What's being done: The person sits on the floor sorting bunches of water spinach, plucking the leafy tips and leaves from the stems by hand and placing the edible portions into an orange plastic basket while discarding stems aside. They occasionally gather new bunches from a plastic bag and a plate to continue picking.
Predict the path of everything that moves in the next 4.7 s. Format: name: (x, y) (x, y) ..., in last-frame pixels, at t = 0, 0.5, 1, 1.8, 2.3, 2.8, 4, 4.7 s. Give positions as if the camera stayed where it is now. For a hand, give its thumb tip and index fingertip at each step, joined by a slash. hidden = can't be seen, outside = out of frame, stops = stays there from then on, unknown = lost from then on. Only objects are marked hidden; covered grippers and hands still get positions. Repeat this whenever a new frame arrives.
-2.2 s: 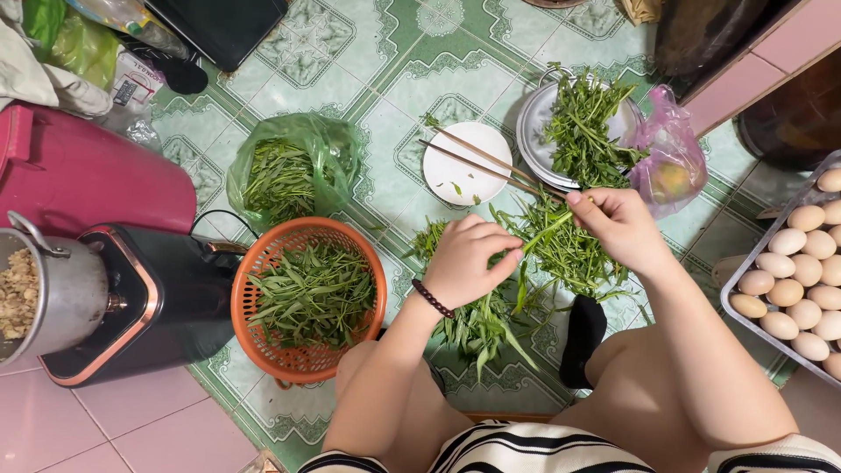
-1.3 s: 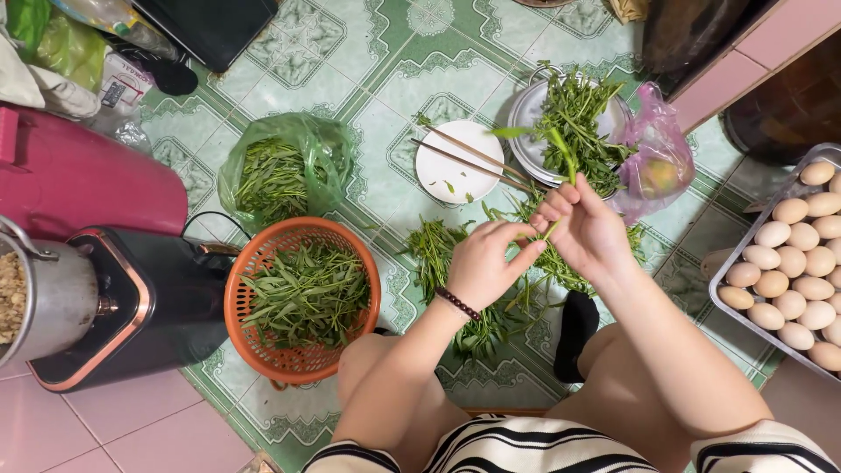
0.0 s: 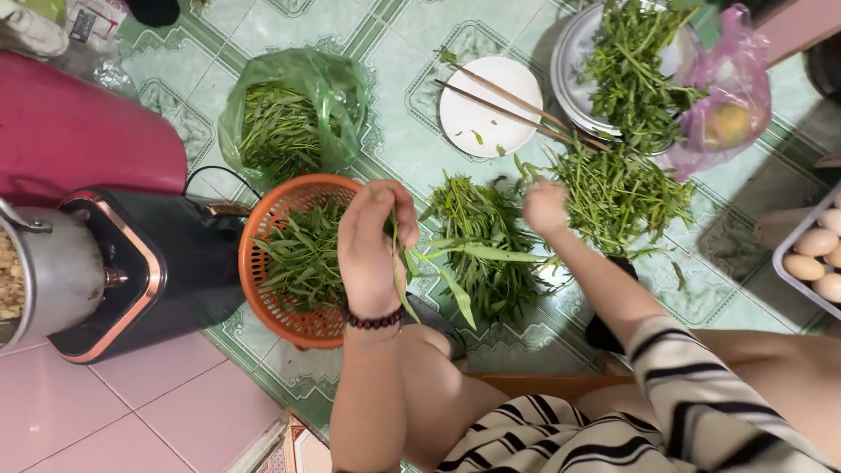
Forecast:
handful of water spinach tips: (427, 260) (381, 268) (411, 284) (522, 333) (491, 253) (480, 311) (486, 269) (494, 289)
water spinach stalk: hidden hidden (508, 209) (578, 275) (598, 273) (516, 254) (579, 254) (573, 289)
left hand: (383, 195)/(402, 201) (346, 236)/(362, 240) (364, 222)/(384, 237) (573, 299)/(572, 278) (459, 193)/(463, 192) (511, 257)/(504, 257) (463, 210)/(470, 217) (543, 281)/(536, 270)
right hand: (529, 202)/(527, 188) (462, 193)/(464, 186) (504, 187)/(509, 188) (601, 238)/(588, 227) (613, 235)/(595, 224) (592, 240)/(584, 198) (598, 209)/(583, 206) (572, 251)/(567, 248)

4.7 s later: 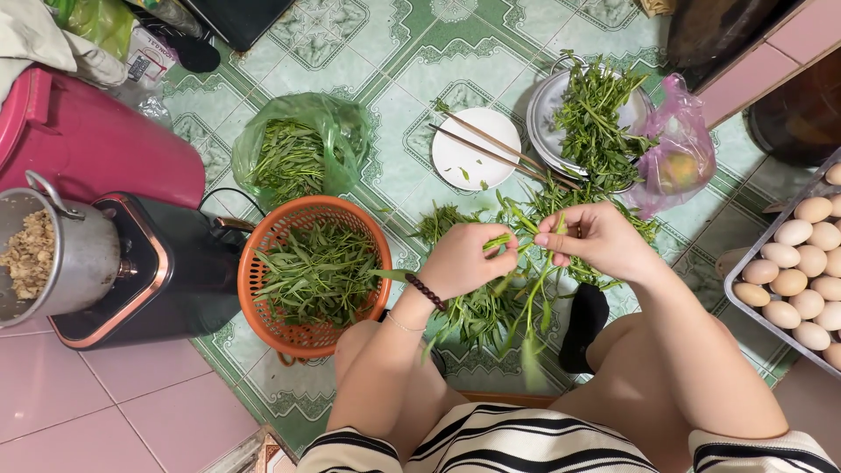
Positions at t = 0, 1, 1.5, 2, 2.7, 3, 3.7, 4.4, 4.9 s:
handful of water spinach tips: (476, 263) (473, 276) (444, 239) (480, 248) (481, 245) (491, 239) (393, 278) (373, 283) (435, 214)
water spinach stalk: (541, 269) (528, 258) (524, 243) (524, 231) (558, 216) (577, 208) (514, 205) hidden hidden
left hand: (515, 254)/(510, 249) (501, 277)/(490, 268) (426, 194)/(434, 208) (511, 268)/(511, 250) (510, 251)/(498, 250) (518, 242)/(509, 246) (369, 220)/(380, 223) (355, 236)/(367, 243) (456, 185)/(462, 186)
right hand: (541, 241)/(539, 241) (550, 234)/(551, 234) (561, 211)/(560, 212) (531, 227)/(533, 228) (540, 225)/(545, 222) (536, 228)/(544, 225) (509, 218)/(510, 206) (511, 201)/(495, 199) (630, 145)/(631, 140)

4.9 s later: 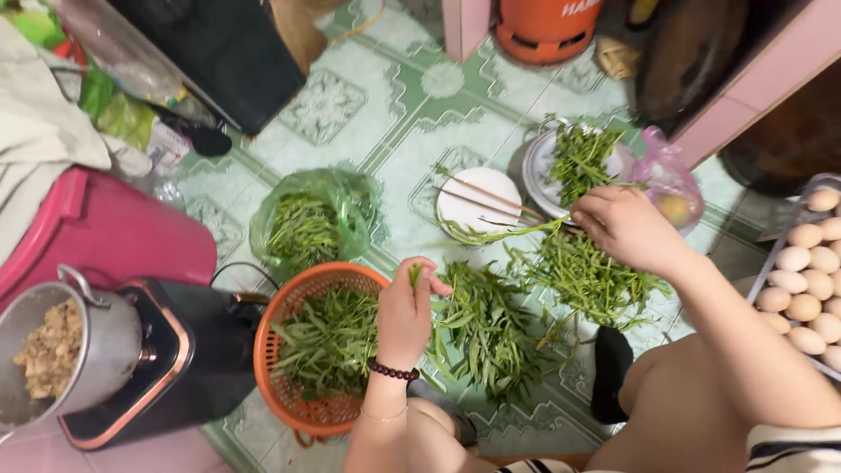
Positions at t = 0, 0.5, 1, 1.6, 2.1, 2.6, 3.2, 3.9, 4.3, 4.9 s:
handful of water spinach tips: (410, 296) (468, 291) (477, 299) (473, 300) (380, 316) (314, 361) (316, 367) (439, 280) (477, 296) (471, 282)
water spinach stalk: (515, 233) (542, 249) (551, 281) (507, 272) (592, 279) hidden hidden hidden hidden hidden
water spinach stalk: hidden hidden hidden hidden hidden hidden hidden (497, 272) (522, 287) (510, 259)
left hand: (426, 269)/(432, 268) (496, 271)/(493, 265) (517, 297)/(519, 275) (453, 257)/(470, 264) (339, 266)/(355, 268) (266, 339)/(281, 338) (278, 339)/(294, 338) (448, 260)/(449, 258) (499, 296)/(504, 272) (475, 252)/(474, 252)
right hand: (576, 220)/(577, 214) (594, 250)/(598, 265) (601, 277)/(610, 290) (528, 281)/(533, 285) (582, 292)/(601, 258) (453, 284)/(453, 286) (481, 277)/(472, 274) (533, 276)/(529, 269) (534, 282)/(526, 281) (530, 249)/(525, 249)

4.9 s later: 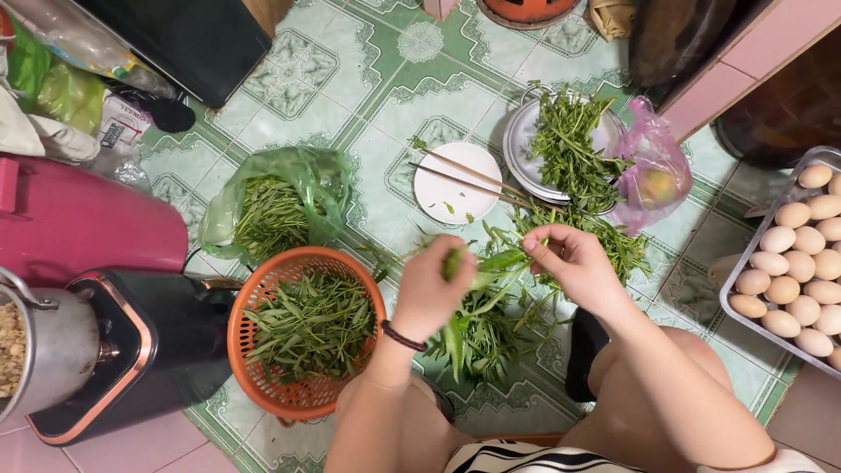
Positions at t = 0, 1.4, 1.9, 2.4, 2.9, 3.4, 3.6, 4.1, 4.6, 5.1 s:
handful of water spinach tips: (463, 289) (479, 321) (479, 341) (475, 327) (327, 353) (285, 404) (281, 400) (325, 354) (420, 278) (426, 283)
water spinach stalk: (506, 260) (503, 280) (498, 278) (500, 280) (601, 254) hidden hidden hidden hidden hidden
water spinach stalk: hidden hidden hidden hidden hidden hidden hidden (414, 217) (488, 269) (491, 273)
left hand: (468, 256)/(467, 254) (500, 291)/(496, 276) (487, 284)/(487, 278) (490, 289)/(491, 281) (283, 301)/(294, 309) (221, 381)/(239, 386) (221, 384)/(238, 393) (267, 315)/(289, 314) (473, 280)/(473, 259) (474, 292)/(476, 272)
right hand: (528, 247)/(523, 246) (515, 271)/(518, 273) (507, 277)/(512, 276) (508, 280)/(511, 276) (589, 278)/(589, 246) (451, 261)/(450, 260) (442, 262)/(442, 259) (438, 229)/(439, 224) (505, 281)/(499, 267) (505, 284)/(500, 268)

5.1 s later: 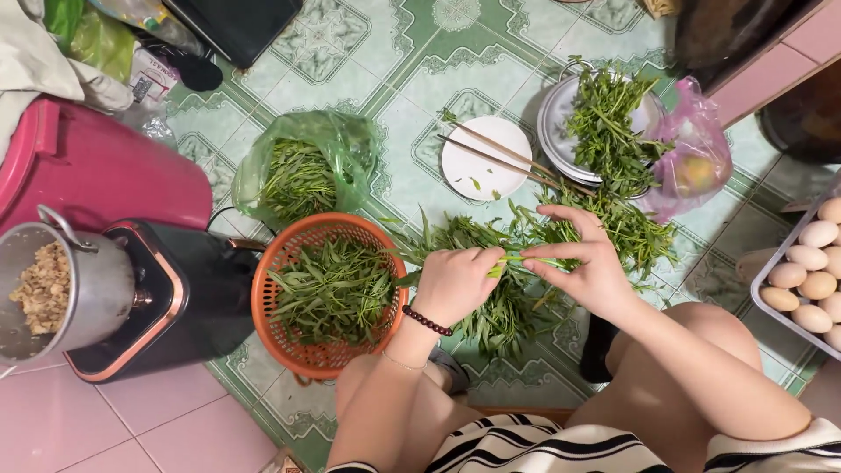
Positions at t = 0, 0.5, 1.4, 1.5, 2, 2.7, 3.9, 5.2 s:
handful of water spinach tips: (447, 265) (428, 269) (467, 276) (464, 290) (382, 302) (350, 296) (432, 311) (457, 265)
water spinach stalk: (515, 259) (520, 247) (509, 262) (500, 260) (558, 243) hidden hidden hidden
large leafy bunch of water spinach: hidden hidden hidden hidden hidden hidden (550, 237) (572, 300)
left hand: (496, 278)/(499, 256) (479, 259)/(475, 254) (498, 270)/(495, 263) (470, 246)/(473, 245) (347, 245)/(359, 252) (328, 260)/(333, 265) (405, 239)/(421, 251) (499, 258)/(499, 253)
right hand: (529, 270)/(525, 254) (623, 234)/(655, 178) (525, 270)/(534, 281) (519, 270)/(525, 268) (555, 260)/(558, 253) (478, 238)/(479, 232) (560, 194)/(559, 192) (555, 211)/(553, 220)

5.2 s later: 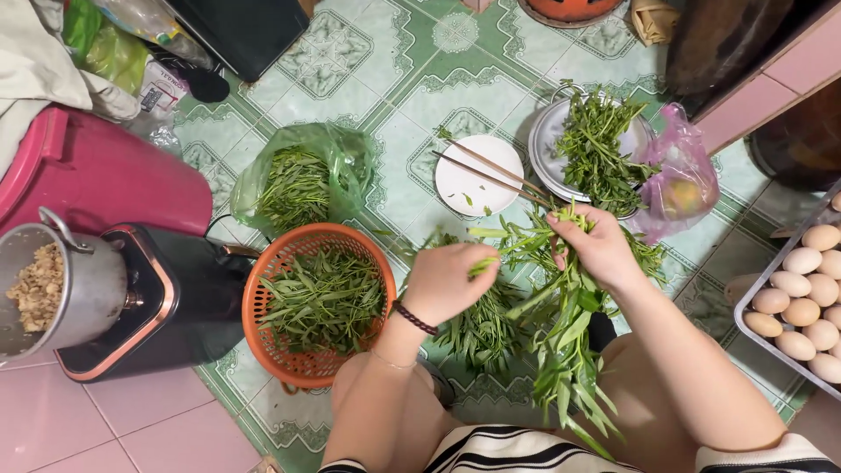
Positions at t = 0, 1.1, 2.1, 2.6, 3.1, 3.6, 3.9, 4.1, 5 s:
handful of water spinach tips: (453, 269) (454, 274) (473, 298) (465, 295) (471, 319) (463, 315) (472, 317) (459, 306) (487, 357)
large leafy bunch of water spinach: (565, 309) (557, 332) (534, 320) (561, 316) (545, 319) (545, 323) (547, 325) (560, 325) (553, 310)
left hand: (495, 264)/(495, 259) (491, 259)/(484, 262) (502, 276)/(499, 274) (497, 279)/(483, 279) (514, 325)/(502, 310) (510, 304)/(502, 293) (484, 270)/(489, 276) (430, 238)/(443, 245) (528, 303)/(519, 305)
right hand: (551, 222)/(549, 230) (526, 254)/(526, 253) (534, 261)/(530, 265) (559, 242)/(541, 234) (526, 275)/(529, 276) (537, 253)/(538, 259) (531, 261)/(535, 277) (550, 247)/(549, 267) (564, 241)/(561, 252)

